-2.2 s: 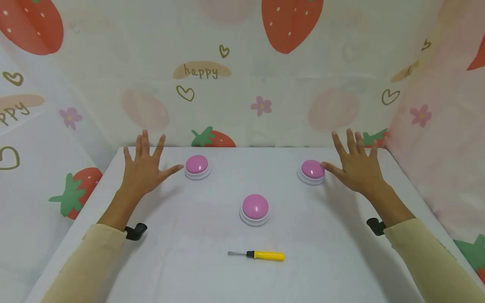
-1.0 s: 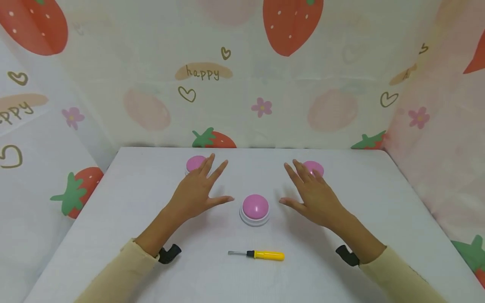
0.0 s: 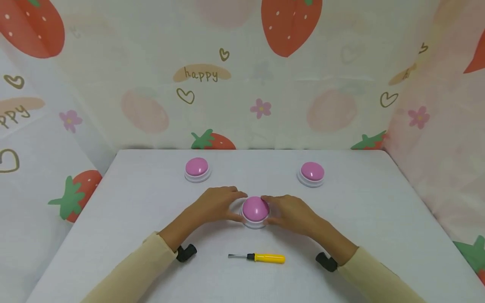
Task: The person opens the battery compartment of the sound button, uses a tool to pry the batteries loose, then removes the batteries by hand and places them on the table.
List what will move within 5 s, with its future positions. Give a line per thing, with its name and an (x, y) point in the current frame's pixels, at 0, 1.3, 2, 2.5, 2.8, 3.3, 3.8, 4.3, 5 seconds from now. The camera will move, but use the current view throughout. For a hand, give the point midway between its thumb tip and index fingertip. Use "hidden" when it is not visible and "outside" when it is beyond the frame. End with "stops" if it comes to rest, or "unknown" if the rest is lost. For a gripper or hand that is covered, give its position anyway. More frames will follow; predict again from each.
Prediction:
pink and white sound button: (255, 211) (255, 209) (254, 199) stops
left hand: (243, 206) (247, 204) (246, 194) (244, 190) (243, 194) (244, 195) (243, 193) stops
right hand: (258, 208) (255, 204) (255, 196) (256, 192) (256, 193) (258, 192) (257, 190) (256, 187) (257, 186)

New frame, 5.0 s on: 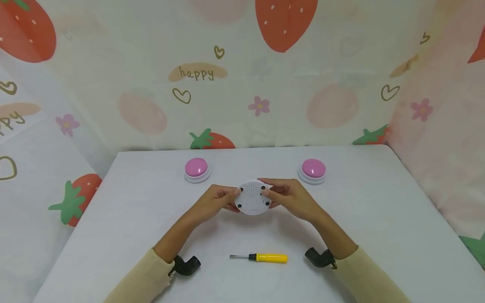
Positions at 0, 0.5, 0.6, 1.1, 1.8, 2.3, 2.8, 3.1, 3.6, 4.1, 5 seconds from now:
pink and white sound button: (253, 197) (253, 197) (254, 197) (254, 196) (255, 193) (252, 198) (252, 201) (252, 203) (253, 206) (253, 209) (253, 212)
white battery cover: (253, 205) (254, 205) (254, 204) (254, 203) (255, 199) (253, 205) (252, 206) (253, 209) (254, 212) (253, 215) (249, 218)
left hand: (242, 191) (241, 190) (241, 190) (241, 191) (245, 190) (248, 194) (248, 197) (249, 200) (250, 203) (250, 207) (250, 209)
right hand: (256, 185) (257, 185) (257, 184) (258, 185) (258, 186) (256, 191) (255, 195) (256, 198) (257, 203) (256, 206) (249, 215)

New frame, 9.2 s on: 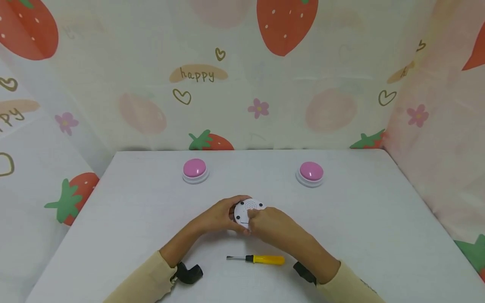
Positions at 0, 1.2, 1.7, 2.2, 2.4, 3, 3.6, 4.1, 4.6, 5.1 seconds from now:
white battery cover: (245, 220) (245, 219) (246, 217) (246, 217) (246, 218) (247, 217) (265, 210) (286, 207) (304, 209) (317, 208)
right hand: (250, 224) (249, 216) (252, 216) (252, 214) (253, 215) (255, 213) (269, 208) (286, 206) (304, 208) (314, 208)

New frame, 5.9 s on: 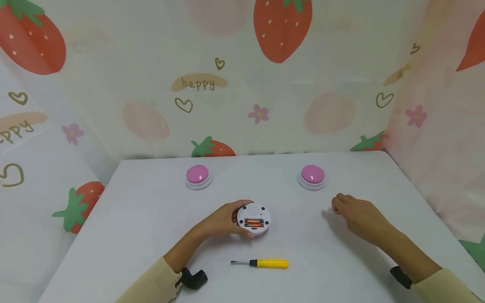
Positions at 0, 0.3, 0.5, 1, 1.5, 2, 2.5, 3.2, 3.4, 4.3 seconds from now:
white battery cover: (333, 209) (342, 206) (346, 203) stops
right hand: (330, 207) (339, 204) (346, 202) (347, 202) (342, 203) (342, 204) (338, 200) (296, 220) (279, 233) (265, 258)

